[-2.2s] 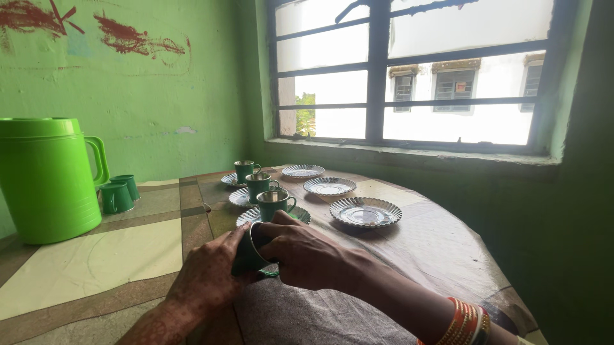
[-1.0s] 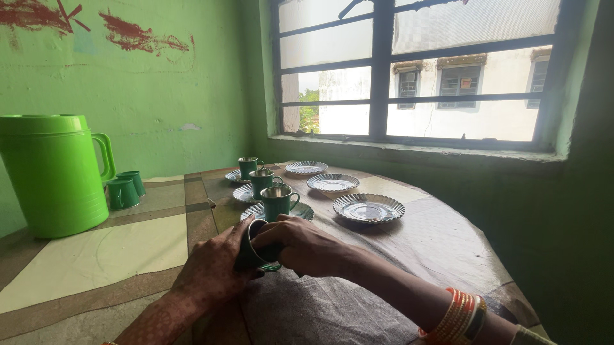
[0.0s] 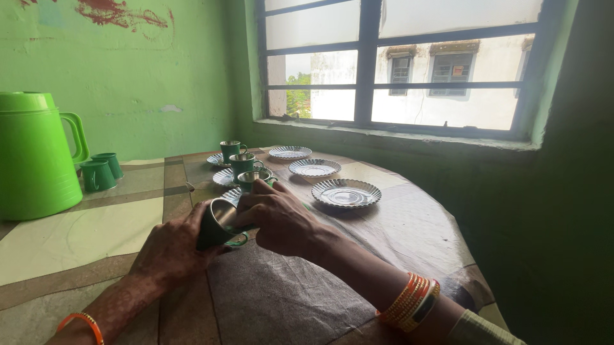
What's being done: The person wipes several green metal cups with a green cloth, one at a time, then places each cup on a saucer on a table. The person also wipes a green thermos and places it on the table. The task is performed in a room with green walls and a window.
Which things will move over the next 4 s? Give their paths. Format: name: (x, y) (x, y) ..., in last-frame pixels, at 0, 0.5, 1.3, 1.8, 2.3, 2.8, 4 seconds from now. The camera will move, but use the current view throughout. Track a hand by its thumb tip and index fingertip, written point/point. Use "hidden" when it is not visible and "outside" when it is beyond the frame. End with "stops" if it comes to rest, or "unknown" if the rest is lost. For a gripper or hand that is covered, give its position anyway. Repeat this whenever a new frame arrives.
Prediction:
green metal cup: (219, 224) (197, 210) (201, 130) (241, 130) (279, 124) (292, 149) (293, 152)
green cloth: (240, 241) (241, 229) (245, 136) hidden hidden hidden hidden
left hand: (225, 249)/(211, 198) (211, 226)/(173, 195) (213, 164)/(199, 120) (247, 147)/(235, 121) (251, 141)/(246, 124) (256, 149)/(253, 136) (198, 146)/(188, 130)
right hand: (257, 223)/(232, 234) (255, 244)/(234, 232) (202, 112)/(201, 110) (241, 124)/(237, 125) (281, 123)/(278, 123) (296, 146)/(292, 151) (205, 126)/(208, 121)

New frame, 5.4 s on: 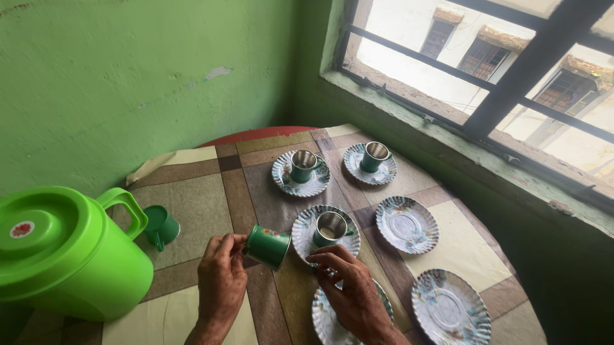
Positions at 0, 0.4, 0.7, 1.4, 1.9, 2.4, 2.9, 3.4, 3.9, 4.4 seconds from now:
green metal cup: (268, 246) outside outside outside outside outside outside outside outside outside
left hand: (241, 251)/(243, 242) outside/(267, 344) outside outside outside outside outside outside outside outside
right hand: (316, 276)/(305, 263) outside outside outside outside outside outside outside outside outside

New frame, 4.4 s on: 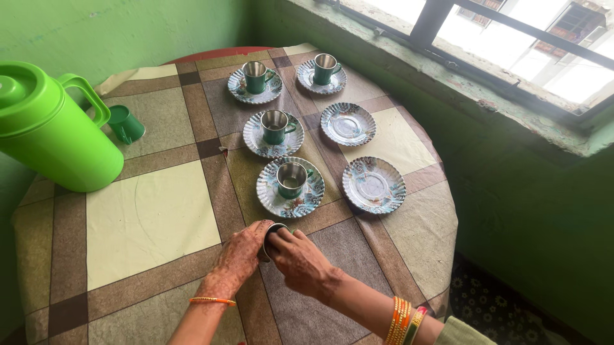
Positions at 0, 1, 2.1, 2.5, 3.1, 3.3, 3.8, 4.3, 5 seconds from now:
green metal cup: (273, 241) (265, 242) (264, 240) (265, 239) (271, 240) (273, 242) (304, 252) (311, 256) (314, 256)
green cloth: (271, 253) (274, 254) (278, 254) (280, 258) (287, 267) (296, 270) (310, 250) (319, 253) (336, 286)
left hand: (258, 255)/(269, 224) (251, 243)/(255, 248) (248, 250)/(255, 238) (248, 246)/(257, 237) (252, 242)/(261, 234) (253, 248)/(262, 240) (294, 260)/(306, 250) (300, 260)/(308, 254) (301, 261)/(314, 254)
right hand: (286, 264)/(268, 250) (266, 260)/(256, 241) (274, 245)/(256, 228) (276, 263)/(259, 241) (288, 262)/(272, 242) (293, 249)/(280, 237) (322, 274)/(299, 252) (326, 268)/(310, 252) (334, 274)/(324, 255)

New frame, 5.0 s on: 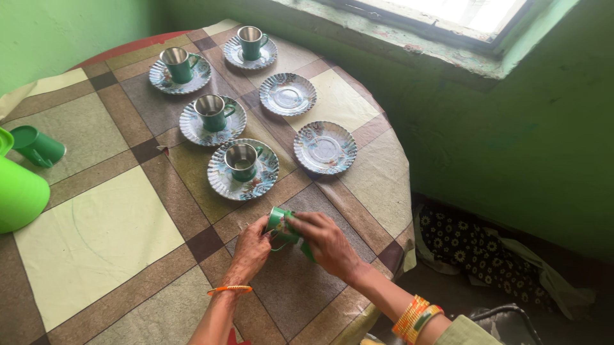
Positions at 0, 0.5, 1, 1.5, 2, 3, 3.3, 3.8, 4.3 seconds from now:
green metal cup: (281, 226) (276, 232) (280, 232) (289, 227) (281, 215) (223, 205) (234, 184) (227, 71) (246, 60)
green cloth: (306, 245) (281, 223) (289, 233) (320, 238) (298, 235) (272, 246) (273, 241) stops
left hand: (270, 234)/(281, 225) (269, 237)/(274, 227) (270, 234)/(275, 226) (276, 234)/(283, 223) (269, 224)/(268, 213) (217, 207)/(220, 214) (228, 189)/(227, 186) (225, 91)/(228, 74) (238, 69)/(231, 64)
right hand: (302, 236)/(290, 221) (287, 237)/(277, 221) (293, 240)/(280, 224) (312, 217)/(295, 210) (305, 219)/(295, 207) (266, 245)/(259, 222) (259, 205)/(260, 178) (240, 90)/(229, 62) (264, 61)/(253, 65)

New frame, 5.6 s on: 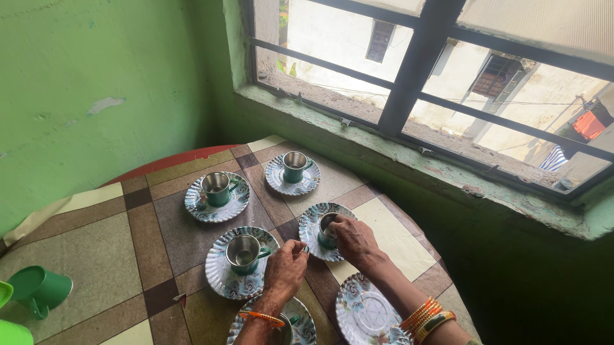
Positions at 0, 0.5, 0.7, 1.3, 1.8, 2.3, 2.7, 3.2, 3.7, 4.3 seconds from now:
green metal cup: (41, 290) (41, 290) (41, 290) (34, 285) (113, 316) outside outside outside outside outside
left hand: (306, 252)/(304, 247) (257, 257)/(259, 245) (213, 279)/(211, 261) (65, 318)/(41, 274) (77, 300)/(61, 273) outside outside outside outside outside
right hand: (340, 234)/(331, 234) (317, 243)/(307, 228) (257, 283)/(252, 261) outside/(114, 328) outside outside outside outside outside outside

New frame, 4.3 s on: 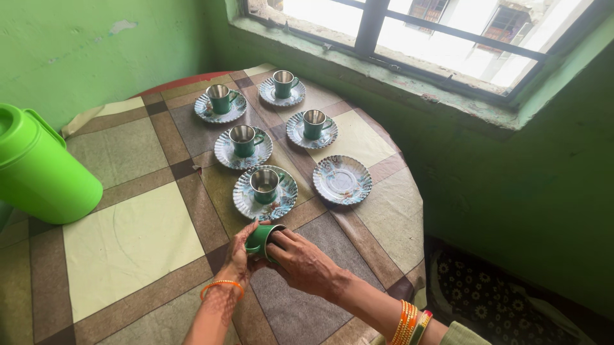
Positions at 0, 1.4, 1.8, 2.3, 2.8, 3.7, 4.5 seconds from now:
green metal cup: (263, 241) (264, 233) (260, 232) (264, 232) (261, 229) (263, 235) (263, 229)
green cloth: hidden (272, 256) (273, 246) (273, 249) (280, 247) (273, 250) (284, 251)
left hand: (252, 222)/(269, 223) (248, 206)/(263, 211) (256, 209)/(262, 214) (257, 208)/(264, 216) (253, 208)/(256, 217) (256, 210)/(265, 219) (250, 211)/(263, 211)
right hand: (266, 269)/(262, 255) (267, 262)/(260, 244) (260, 252)/(255, 238) (263, 256)/(256, 242) (265, 241)/(257, 229) (266, 261)/(258, 241) (273, 240)/(263, 224)

